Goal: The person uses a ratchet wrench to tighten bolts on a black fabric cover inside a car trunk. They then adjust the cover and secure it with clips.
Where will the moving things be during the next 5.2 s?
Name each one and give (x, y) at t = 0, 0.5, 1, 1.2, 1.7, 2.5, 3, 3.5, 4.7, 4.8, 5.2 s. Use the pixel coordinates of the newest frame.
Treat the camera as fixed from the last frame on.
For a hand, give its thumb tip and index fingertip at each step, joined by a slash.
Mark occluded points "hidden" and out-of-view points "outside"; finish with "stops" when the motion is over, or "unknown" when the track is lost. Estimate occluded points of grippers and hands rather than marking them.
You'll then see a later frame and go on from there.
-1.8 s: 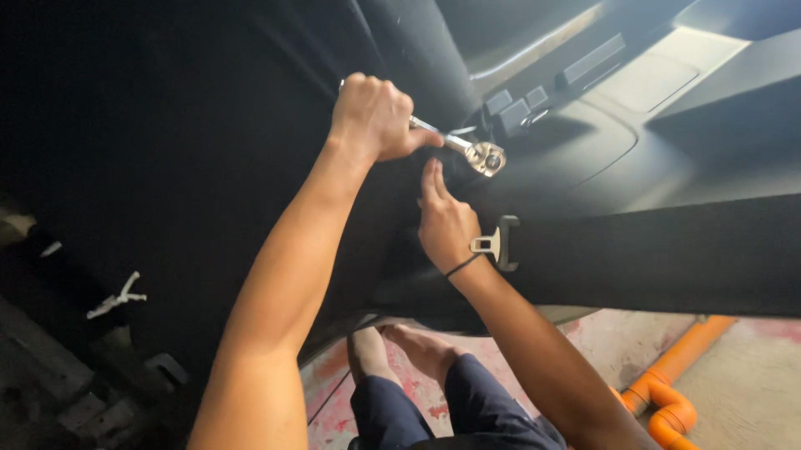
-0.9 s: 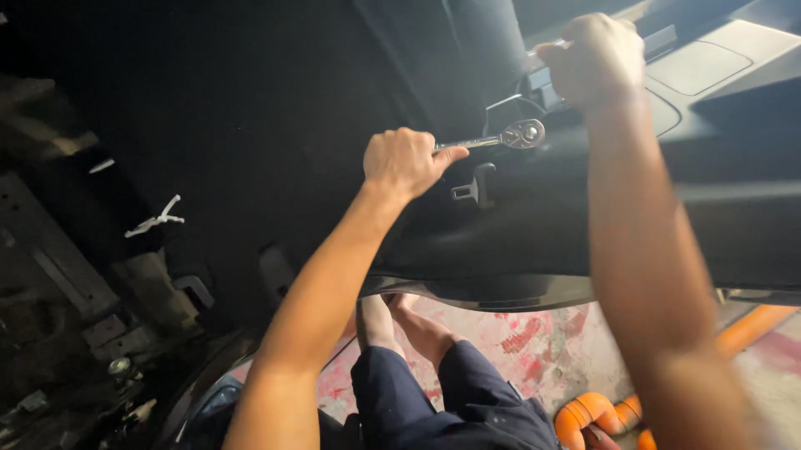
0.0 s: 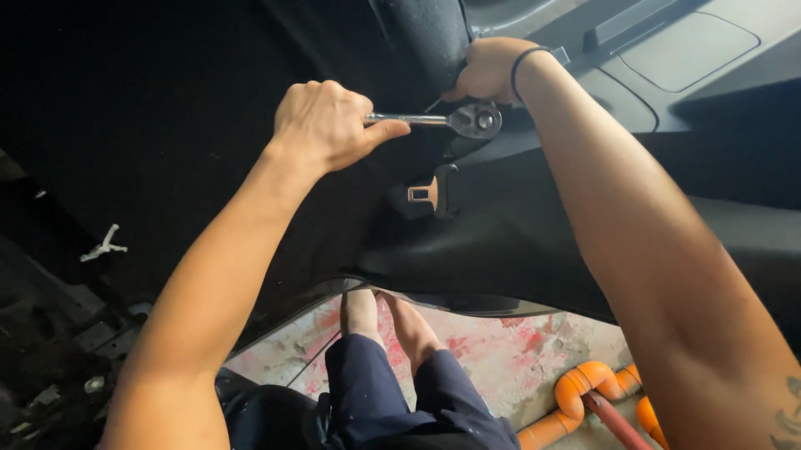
chrome ratchet wrench: (403, 119) (409, 88) (397, 135) (395, 100) (394, 115) (377, 113) (368, 131) (411, 208) (398, 69) (380, 85) (393, 101)
left hand: (408, 122)/(354, 133) (431, 107)/(373, 83) (418, 142)/(375, 138) (428, 108)/(376, 84) (426, 125)/(376, 122) (418, 128)/(374, 132) (438, 129)/(388, 122) (416, 217)/(419, 218) (396, 54)/(398, 64) (384, 80)/(386, 95) (398, 100)/(395, 107)
right hand: (440, 101)/(472, 91) (463, 99)/(485, 106) (451, 107)/(482, 113) (519, 103)/(473, 112) (482, 108)/(506, 102) (467, 110)/(484, 114) (494, 89)/(523, 91) (463, 79)/(493, 78) (504, 129)/(497, 134) (489, 143)/(492, 141) (513, 145)/(500, 160)

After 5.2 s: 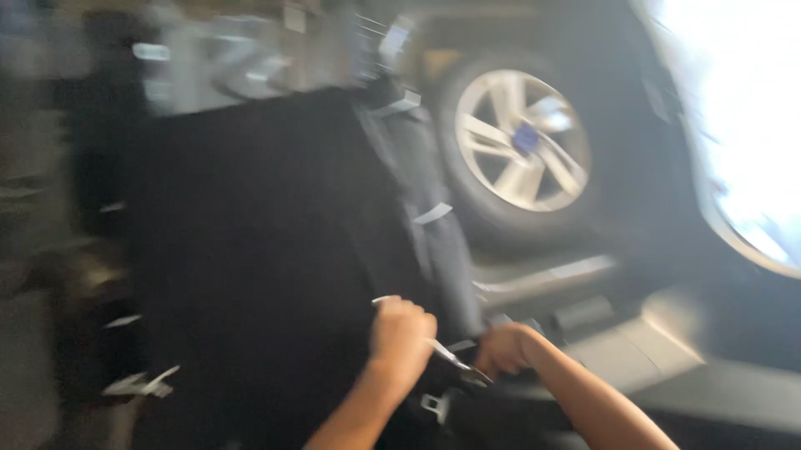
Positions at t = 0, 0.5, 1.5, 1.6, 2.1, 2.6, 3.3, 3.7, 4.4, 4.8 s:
chrome ratchet wrench: (433, 344) (430, 346) (393, 400) (379, 367) (345, 330) stops
left hand: (428, 331)/(424, 334) (435, 325)/(431, 318) (404, 385)/(399, 386) (382, 357)/(383, 357) (479, 382)/(480, 379) (475, 355)/(472, 346) (483, 357)/(473, 350) (480, 361)/(471, 363) (478, 361)/(469, 363) (472, 359)/(467, 360)
right hand: (494, 370)/(482, 379) (483, 352)/(488, 343) (480, 350)/(487, 347) (466, 343)/(477, 354) (452, 349)/(471, 350) (475, 282)/(478, 278) (466, 282)/(458, 282) (465, 287)/(453, 289) (467, 290)/(456, 292) (460, 288)/(448, 285)

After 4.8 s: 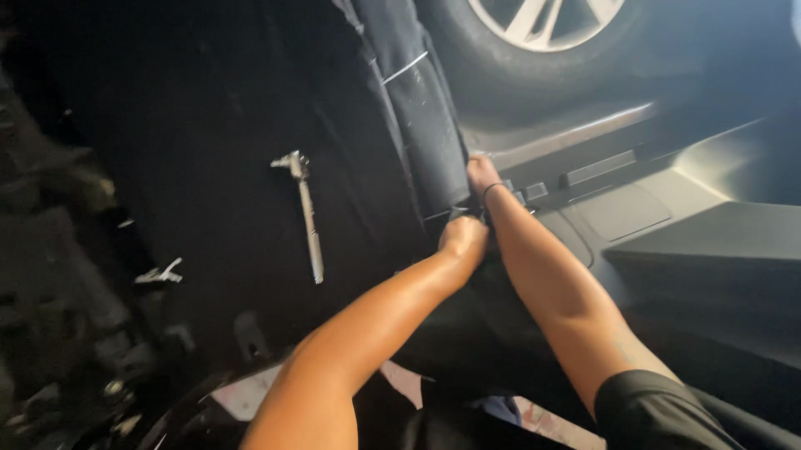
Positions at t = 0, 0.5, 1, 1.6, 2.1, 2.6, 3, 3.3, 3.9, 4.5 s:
chrome ratchet wrench: (308, 215) (296, 204) (360, 298) (420, 227) (419, 210) (417, 212) (415, 251) (409, 218) (409, 240) (413, 265)
left hand: (476, 236)/(472, 238) (314, 214)/(300, 209) (382, 300)/(376, 300) (433, 230)/(412, 240) (436, 216)/(417, 214) (438, 221)/(418, 220) (434, 253)/(413, 255) (435, 218)/(423, 211) (429, 244)/(416, 237) (431, 268)/(418, 263)
right hand: (466, 165)/(453, 164) (459, 228)/(484, 199) (477, 217)/(476, 213) (452, 216)/(459, 202) (455, 206)/(459, 200) (452, 220)/(463, 202) (449, 215)/(466, 204) (465, 217)/(459, 206) (453, 210)/(450, 198) (450, 211)/(460, 201)

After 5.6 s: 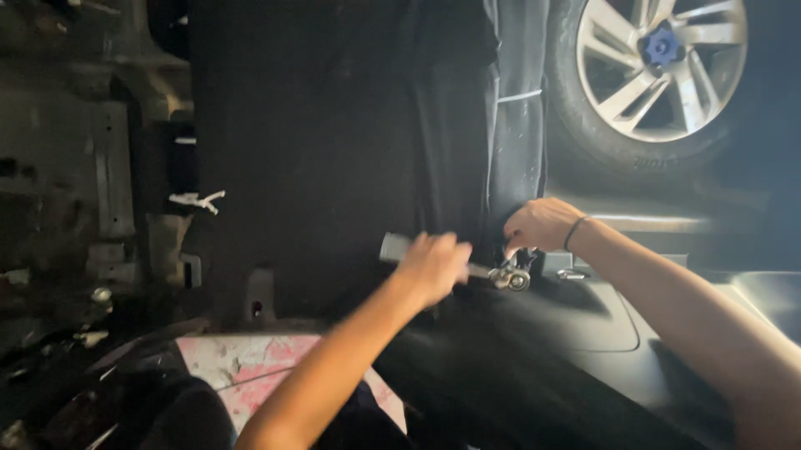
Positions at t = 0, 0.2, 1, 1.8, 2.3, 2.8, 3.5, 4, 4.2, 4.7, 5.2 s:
chrome ratchet wrench: (458, 266) (477, 238) (478, 242) (464, 280) (464, 266) (468, 257) (464, 252) (460, 261) (458, 264) (457, 270) (433, 271)
left hand: (471, 273)/(463, 260) (480, 254)/(486, 232) (481, 248)/(477, 233) (460, 291)/(457, 282) (464, 279)/(459, 265) (470, 253)/(462, 248) (469, 256)/(470, 236) (463, 266)/(466, 250) (463, 268)/(454, 259) (461, 276)/(456, 271) (438, 276)/(433, 273)

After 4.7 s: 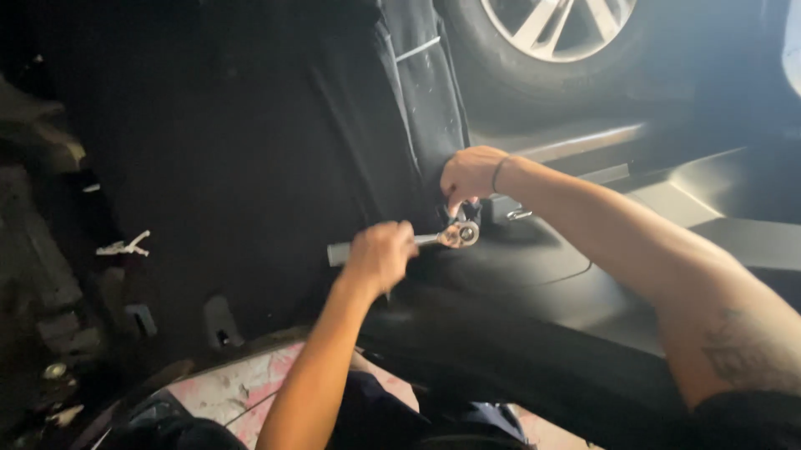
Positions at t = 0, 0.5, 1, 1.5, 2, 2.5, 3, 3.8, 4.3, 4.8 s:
chrome ratchet wrench: (408, 243) (387, 250) (402, 194) (425, 185) (319, 243) (260, 222) (255, 215) stops
left hand: (414, 247)/(408, 244) (393, 253)/(388, 251) (433, 207)/(402, 206) (445, 202)/(419, 187) (344, 256)/(324, 257) (269, 229)/(256, 210) (472, 257)/(482, 247) (478, 223)/(481, 218) (474, 242)/(474, 222) (476, 239)/(474, 221)
right hand: (446, 215)/(458, 205) (445, 216)/(456, 206) (476, 213)/(498, 207) (474, 234)/(487, 235) (472, 232)/(480, 232) (479, 232)/(493, 231) (503, 163)/(497, 163) (465, 166)/(453, 169) (461, 158)/(454, 171) (471, 168)/(461, 178)

